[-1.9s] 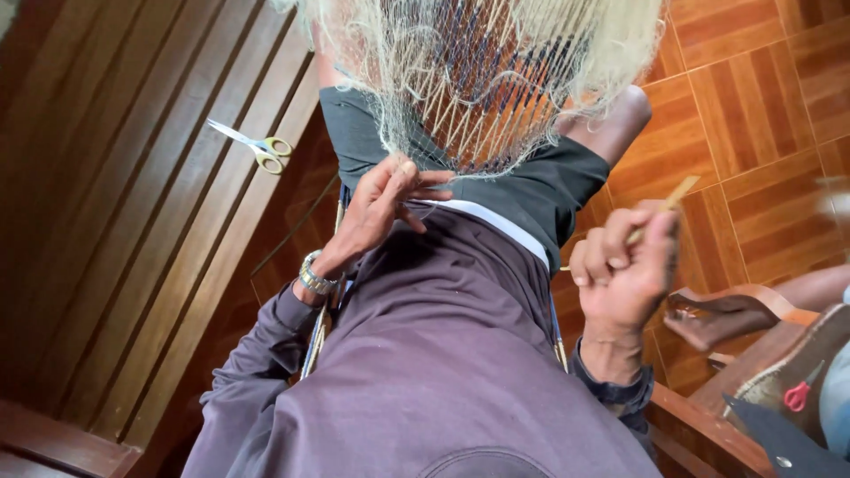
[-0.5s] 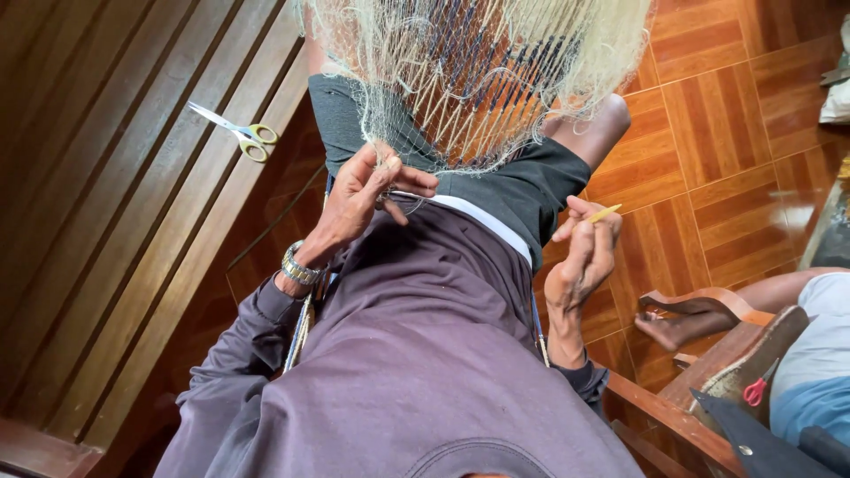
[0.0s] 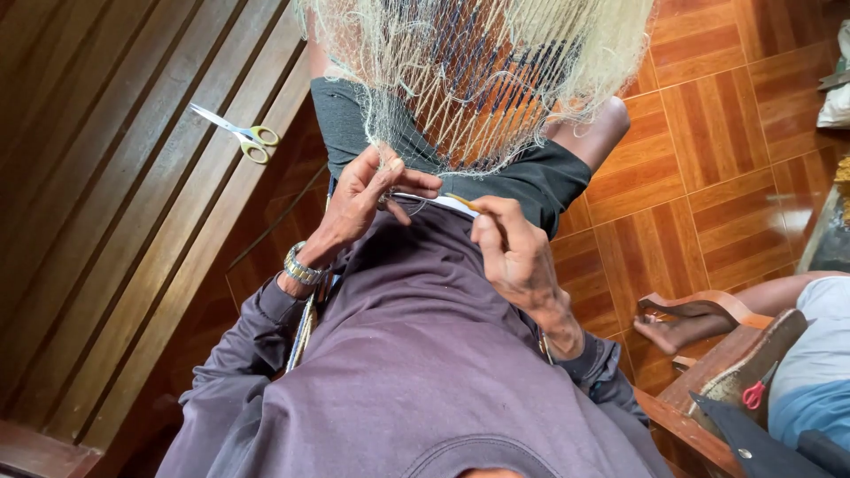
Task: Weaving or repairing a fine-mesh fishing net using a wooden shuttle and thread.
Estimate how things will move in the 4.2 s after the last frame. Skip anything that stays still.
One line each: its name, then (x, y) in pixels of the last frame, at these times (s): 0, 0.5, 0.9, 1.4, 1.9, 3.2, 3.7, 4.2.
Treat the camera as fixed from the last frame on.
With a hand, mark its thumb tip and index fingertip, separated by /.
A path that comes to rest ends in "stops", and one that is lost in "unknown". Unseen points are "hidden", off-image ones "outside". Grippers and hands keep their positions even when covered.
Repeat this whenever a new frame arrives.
thin yellow wooden netting shuttle: (475, 211) (472, 196) (459, 192) (447, 185) (438, 197) (531, 219) (520, 227) (483, 279)
pale fine-mesh fishing net: (470, 73) (468, 78) (466, 79) (467, 75) (471, 65) (475, 46) (473, 85) (475, 88)
left hand: (398, 163)/(398, 172) (398, 161)/(398, 172) (398, 169)/(396, 176) (399, 172)/(401, 183) (416, 179)/(417, 189) (440, 186)/(438, 206) (418, 177)/(416, 189) (416, 179)/(412, 191)
right hand: (484, 217)/(473, 205) (480, 201)/(470, 192) (465, 200)/(455, 191) (459, 195)/(446, 188) (442, 201)/(452, 175) (555, 226)/(539, 221) (505, 230)/(500, 222) (472, 271)/(463, 269)

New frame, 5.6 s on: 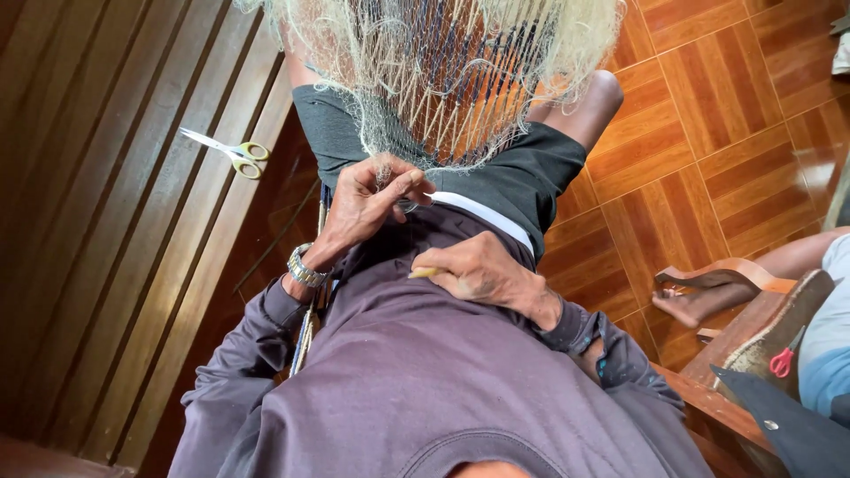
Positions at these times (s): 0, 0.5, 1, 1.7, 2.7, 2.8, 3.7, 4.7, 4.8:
thin yellow wooden netting shuttle: (430, 272) (475, 181) (523, 156) (515, 154) (539, 166) (541, 170) (509, 184) (485, 162) (486, 162)
pale fine-mesh fishing net: (441, 73) (437, 67) (437, 61) (437, 64) (472, 51) (472, 63) (457, 78) stops
left hand: (421, 174)/(424, 179) (427, 178)/(428, 181) (350, 130)/(373, 127) (344, 128)/(366, 140) (376, 82)/(392, 87) (378, 99)/(403, 100) (397, 179)/(384, 165) (371, 109)/(439, 127) (367, 108)/(439, 126)
right hand: (426, 273)/(416, 271) (451, 164)/(454, 164) (512, 144)/(505, 143) (500, 146)/(495, 146) (525, 157)/(517, 162) (526, 163)/(518, 169) (501, 165)/(497, 165) (471, 158)/(472, 168) (471, 160)/(473, 170)

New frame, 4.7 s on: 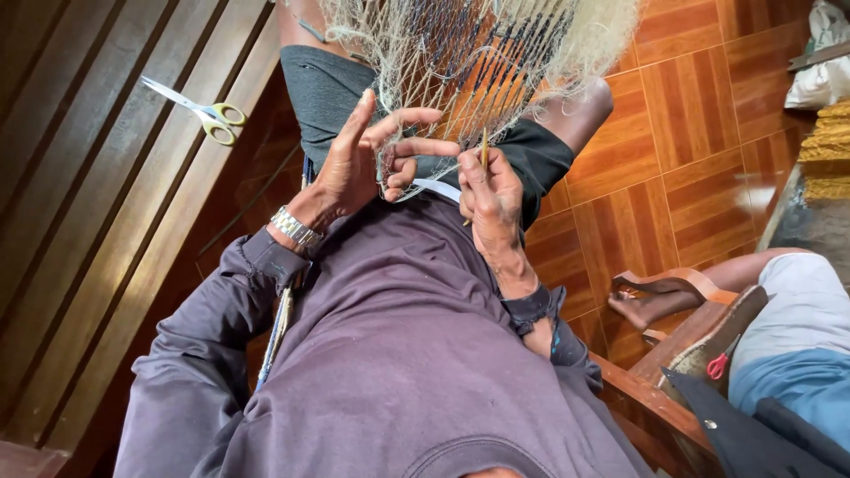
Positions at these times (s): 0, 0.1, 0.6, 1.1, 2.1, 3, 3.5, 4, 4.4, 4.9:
thin yellow wooden netting shuttle: (482, 162) (483, 162) (473, 159) (472, 163) (499, 236) (471, 213) (461, 174) (458, 171) (448, 173) (444, 163)
pale fine-mesh fishing net: (467, 69) (469, 69) (469, 58) (468, 56) (464, 67) (465, 59) (465, 58) (472, 62) (467, 61) (464, 50)
left hand: (373, 93)/(441, 120) (369, 92)/(442, 119) (340, 81)/(444, 103) (338, 79)/(450, 98) (331, 95)/(436, 109) (333, 92)/(445, 118) (348, 98)/(451, 123) (353, 99)/(453, 123) (346, 99)/(442, 124) (343, 120)/(377, 137)
right hand: (469, 157)/(468, 166) (469, 158)/(468, 169) (459, 159)/(456, 164) (458, 162)/(455, 161) (480, 241)/(472, 229) (482, 213)/(475, 189) (485, 184)/(471, 166) (477, 181)/(470, 167) (465, 182)/(455, 168) (455, 171)/(450, 160)

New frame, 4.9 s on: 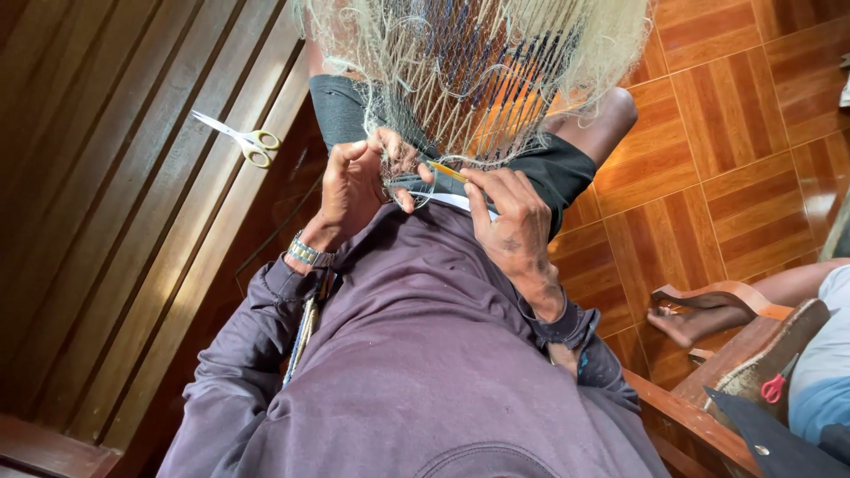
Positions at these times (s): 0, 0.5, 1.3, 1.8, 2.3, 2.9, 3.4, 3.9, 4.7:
thin yellow wooden netting shuttle: (457, 175) (449, 169) (435, 176) (417, 202) (527, 230) (471, 242) (443, 251) (438, 247) (419, 269)
left hand: (361, 139)/(394, 154) (400, 153)/(384, 164) (410, 162)/(393, 171) (421, 180)/(403, 186) (419, 168)/(405, 182) (418, 171)/(430, 155) (416, 166)/(393, 191) (405, 165)/(387, 175) (416, 134)/(453, 149)
right hand: (468, 183)/(463, 173) (462, 178)/(455, 166) (444, 183)/(451, 172) (411, 208)/(413, 188) (540, 236)/(513, 229) (451, 244)/(444, 233) (436, 251)/(429, 248) (432, 252)/(428, 248) (416, 271)/(410, 268)

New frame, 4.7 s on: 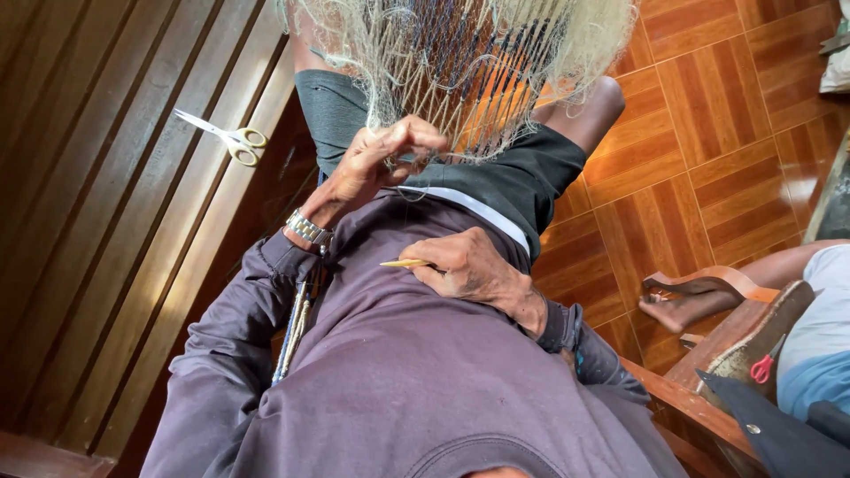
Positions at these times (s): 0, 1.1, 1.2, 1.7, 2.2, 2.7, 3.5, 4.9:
thin yellow wooden netting shuttle: (412, 263) (405, 272) (405, 271) (406, 270) (405, 276) (408, 278) (476, 294) (545, 149)
left hand: (404, 127)/(442, 141) (421, 147)/(433, 133) (424, 154)/(431, 148) (410, 117)/(448, 119) (398, 106)/(435, 101) (391, 107)/(433, 96) (387, 106)/(417, 95) (386, 108)/(429, 111)
right hand: (408, 266)/(402, 263) (407, 273)/(397, 268) (407, 272)/(397, 267) (408, 271)/(399, 267) (408, 278)/(396, 271) (412, 280)/(395, 272) (467, 296)/(447, 291) (569, 157)/(554, 145)

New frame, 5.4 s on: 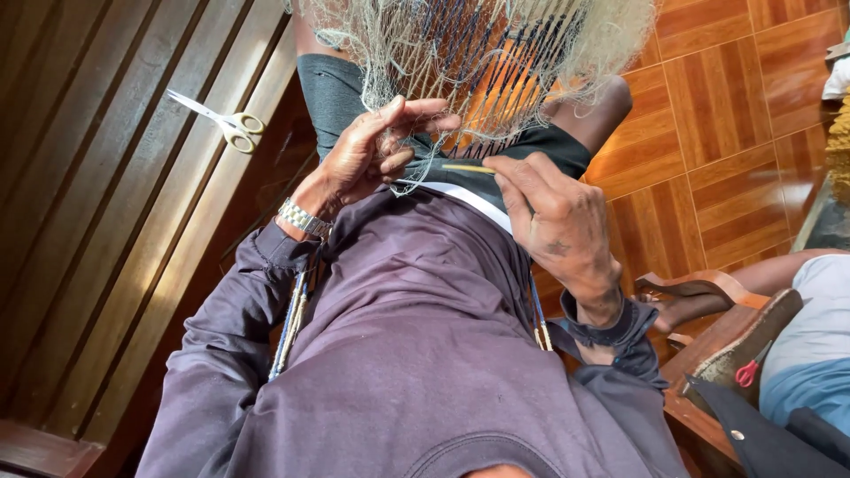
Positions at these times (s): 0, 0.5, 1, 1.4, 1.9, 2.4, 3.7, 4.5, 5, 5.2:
thin yellow wooden netting shuttle: (478, 169) (493, 168) (478, 154) (467, 154) (454, 154) (443, 154) (435, 143) (463, 136) (471, 135) (498, 116)
pale fine-mesh fishing net: (478, 61) (476, 59) (474, 59) (475, 59) (472, 58) (470, 54) (480, 59) (474, 45) stops
left hand: (402, 100)/(445, 103) (399, 102)/(444, 107) (398, 104)/(448, 111) (403, 102)/(450, 109) (405, 107)/(454, 113) (409, 111)/(455, 115) (430, 123)/(473, 122) (412, 118)/(417, 132) (419, 119)/(428, 136) (423, 123)/(426, 138)
right hand: (498, 176)/(483, 161) (508, 177)/(516, 179) (496, 160)/(498, 158) (486, 162)/(484, 161) (473, 158)/(473, 160) (458, 161)/(458, 164) (445, 148)/(446, 137) (477, 120)/(477, 119) (484, 117)/(486, 112) (516, 110)/(519, 101)

